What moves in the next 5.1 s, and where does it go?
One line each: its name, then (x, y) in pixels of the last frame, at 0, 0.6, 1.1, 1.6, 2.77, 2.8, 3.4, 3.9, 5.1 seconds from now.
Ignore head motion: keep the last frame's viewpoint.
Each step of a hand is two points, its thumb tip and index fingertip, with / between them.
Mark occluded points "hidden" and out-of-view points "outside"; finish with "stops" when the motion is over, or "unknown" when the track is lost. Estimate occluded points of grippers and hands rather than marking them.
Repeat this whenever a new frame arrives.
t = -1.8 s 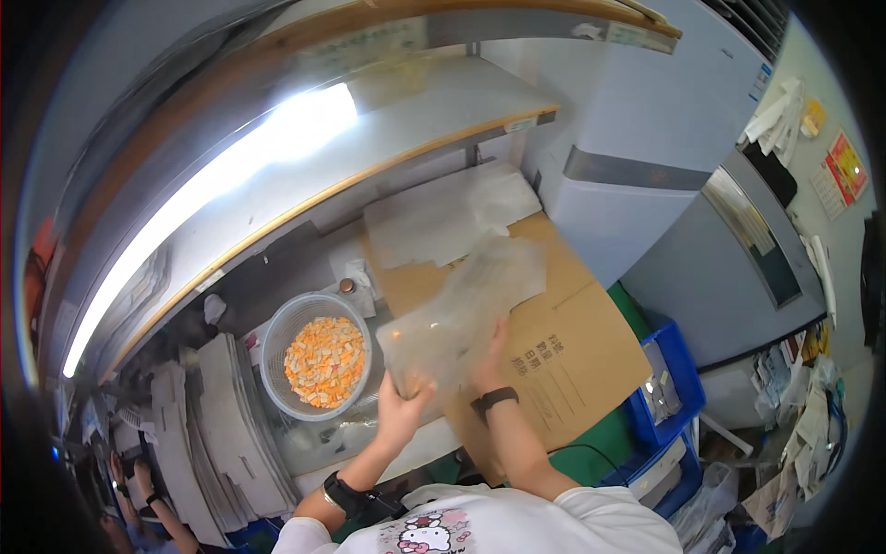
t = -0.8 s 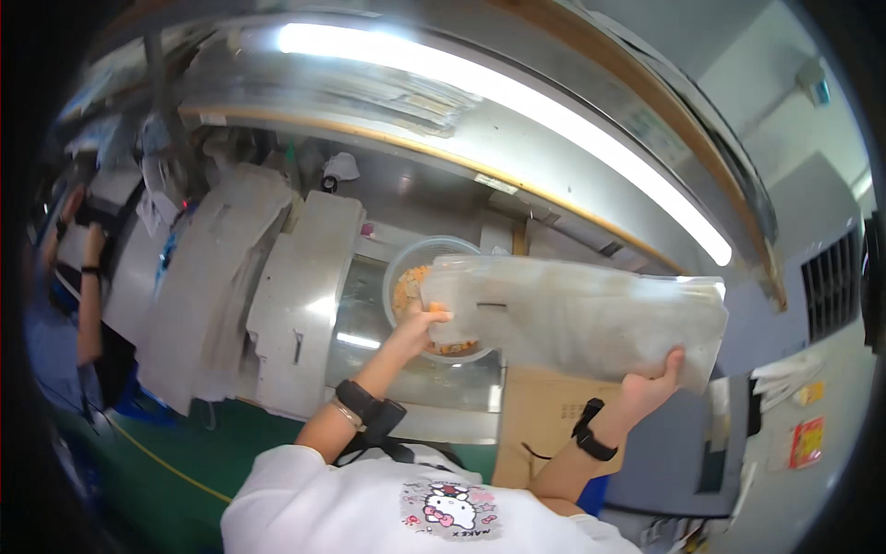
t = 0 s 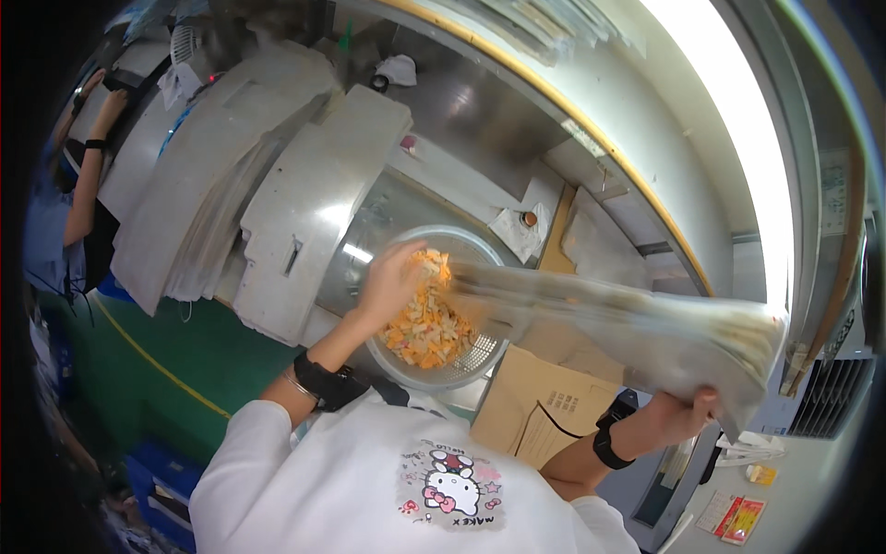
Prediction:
stack of translucent plastic sheets: (616, 325) (574, 380) (578, 405) (572, 382) (578, 373) (577, 374) (585, 379) (586, 400) (598, 388)
small orange piece: hidden hidden hidden hidden (594, 373) (593, 373) (595, 376) (617, 414) (630, 400)
left hand: (417, 263)/(420, 239) (427, 282)/(455, 297) (433, 307)/(457, 320) (428, 305)/(447, 325) (442, 326)/(460, 315) (444, 326)/(461, 316) (447, 317)/(455, 316) (459, 327)/(466, 332) (441, 339)/(461, 330)
right hand: (703, 405)/(734, 385) (708, 453)/(741, 435) (716, 473)/(728, 462) (723, 445)/(704, 430) (736, 440)/(733, 420) (735, 439)/(733, 420) (729, 446)/(731, 425) (747, 461)/(749, 449) (744, 460)/(735, 452)

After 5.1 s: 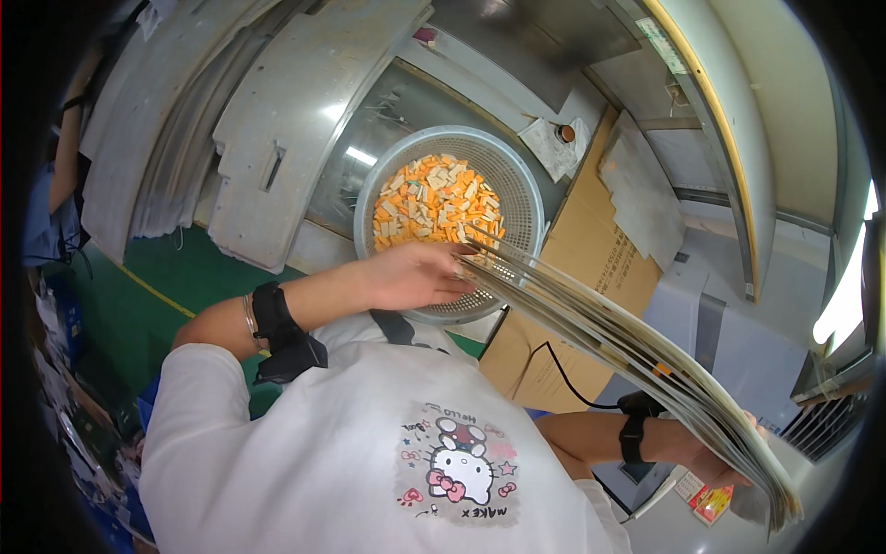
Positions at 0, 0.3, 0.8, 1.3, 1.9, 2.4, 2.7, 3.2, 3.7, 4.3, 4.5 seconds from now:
stack of translucent plastic sheets: (637, 356) (635, 357) (626, 366) (632, 388) (649, 378) (645, 375) (644, 381) (639, 383) (640, 386) (637, 394) (636, 395)
small orange piece: (660, 368) (657, 372) (664, 390) (617, 388) (615, 348) (614, 352) (603, 357) (591, 349) (576, 361) (570, 359) (566, 358)
left hand: (454, 266)/(478, 255) (458, 276)/(481, 257) (472, 287)/(489, 275) (457, 219)/(464, 216) (508, 339)/(552, 327) (500, 332)/(533, 319) (500, 345)/(537, 327) (518, 349)/(550, 336) (518, 336)/(547, 314) (513, 363)/(541, 357) (506, 361)/(543, 355)
right hand: (756, 473)/(751, 462) (749, 479)/(754, 464) (750, 467)/(758, 460) (747, 510)/(758, 501) (741, 476)/(753, 457) (739, 482)/(751, 458) (739, 497)/(755, 462) (742, 500)/(749, 463) (740, 507)/(757, 481) stops

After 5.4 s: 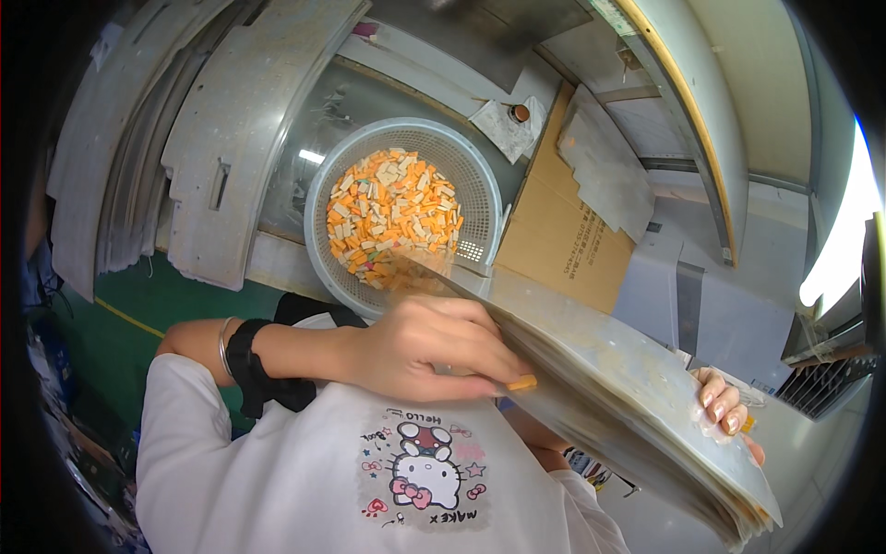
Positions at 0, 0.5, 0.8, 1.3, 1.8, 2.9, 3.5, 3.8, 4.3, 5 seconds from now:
stack of translucent plastic sheets: (609, 381) (614, 382) (613, 379) (621, 381) (617, 373) (605, 208) (253, 185) (290, 209) (309, 258) (302, 265)
small orange piece: (522, 384) (425, 282) hidden hidden hidden hidden hidden hidden hidden hidden
left hand: (489, 389)/(514, 377) (405, 288)/(412, 281) (478, 370)/(521, 359) (494, 366)/(540, 349) (467, 274)/(484, 256) (460, 169)/(516, 172) (130, 149)/(168, 111) (105, 168)/(155, 122) (73, 259)/(94, 178) (83, 267)/(104, 188)
right hand: (747, 467)/(730, 437) (753, 466)/(737, 438) (747, 474)/(740, 441) (740, 471)/(740, 445) (740, 466)/(737, 434) (694, 369)/(717, 329) (480, 268)/(480, 227) (500, 294)/(477, 235) (489, 305)/(464, 238) (487, 300)/(469, 248)

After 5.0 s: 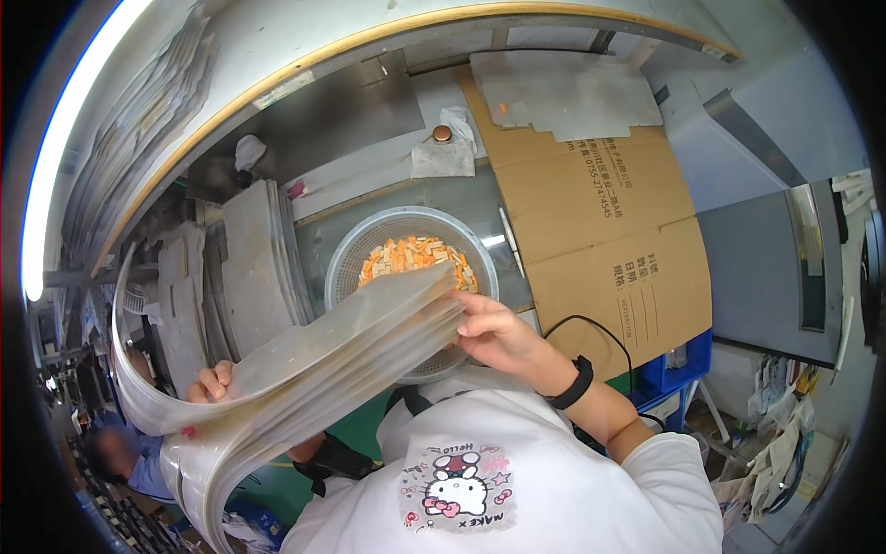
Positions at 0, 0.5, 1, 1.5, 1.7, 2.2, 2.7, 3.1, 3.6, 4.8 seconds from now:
left hand: (208, 434)/(200, 401) (206, 444)/(200, 416) (204, 441)/(195, 412) (206, 452)/(203, 419) (207, 442)/(207, 413) (206, 440)/(206, 408) (203, 442)/(197, 411) (200, 441)/(194, 409) (206, 446)/(201, 408) (200, 443)/(198, 417)
right hand: (466, 330)/(430, 298) (461, 321)/(431, 302) (474, 326)/(430, 299) (444, 339)/(417, 307) (453, 321)/(424, 305) (425, 312)/(406, 310) (414, 315)/(401, 307) (412, 319)/(397, 314) (446, 316)/(416, 299) (451, 296)/(421, 287)

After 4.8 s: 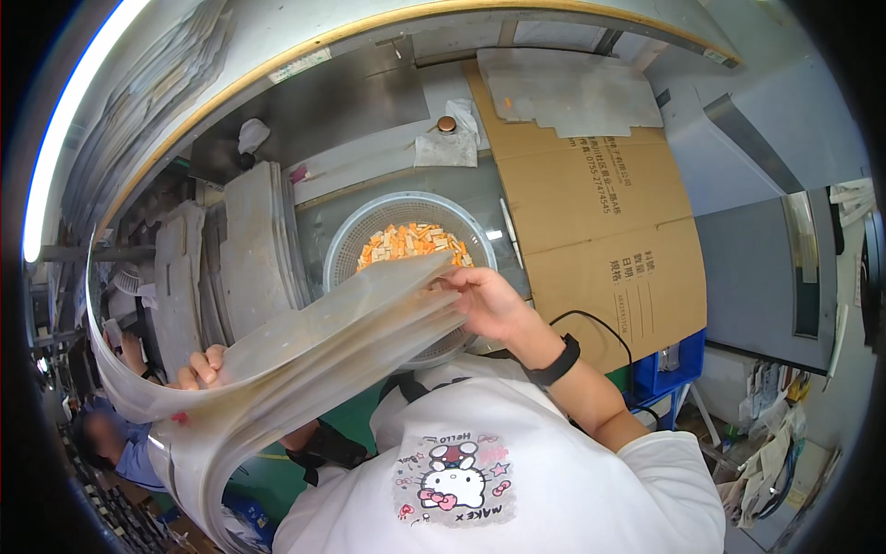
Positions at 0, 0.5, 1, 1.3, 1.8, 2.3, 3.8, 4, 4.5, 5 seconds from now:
left hand: (189, 421)/(189, 393) (190, 422)/(189, 395) (182, 428)/(175, 405) (184, 426)/(177, 401) (189, 424)/(189, 397) (192, 423)/(191, 397) (186, 429)/(177, 409) stops
right hand: (452, 279)/(422, 269) (454, 272)/(421, 250) (435, 291)/(410, 263) (442, 276)/(419, 250) (468, 260)/(428, 244) (446, 281)/(416, 250) (455, 246)/(424, 252) (447, 248)/(424, 255) (439, 239)/(425, 256) (456, 249)/(427, 254)

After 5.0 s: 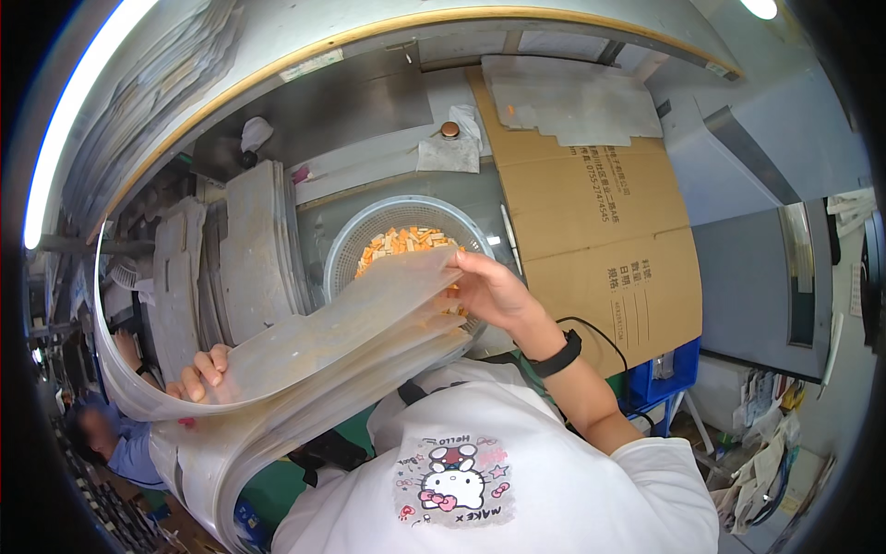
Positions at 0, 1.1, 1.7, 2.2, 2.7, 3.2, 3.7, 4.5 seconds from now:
stack of translucent plastic sheets: (288, 381) (279, 394) (284, 379) (283, 378) (283, 373) (280, 374) (273, 369) (273, 367)
left hand: (189, 429)/(178, 402) (187, 436)/(172, 407) (188, 421)/(185, 393) (195, 419)/(197, 391) (193, 417)/(191, 386) (196, 422)/(192, 387) (202, 403)/(203, 376) (192, 408)/(199, 373)
right hand: (457, 254)/(428, 259) (439, 332)/(412, 312) (486, 324)/(463, 300) (450, 368)/(421, 348) (452, 356)/(431, 330) (450, 355)/(423, 328) (438, 358)/(416, 336) (443, 378)/(419, 366)

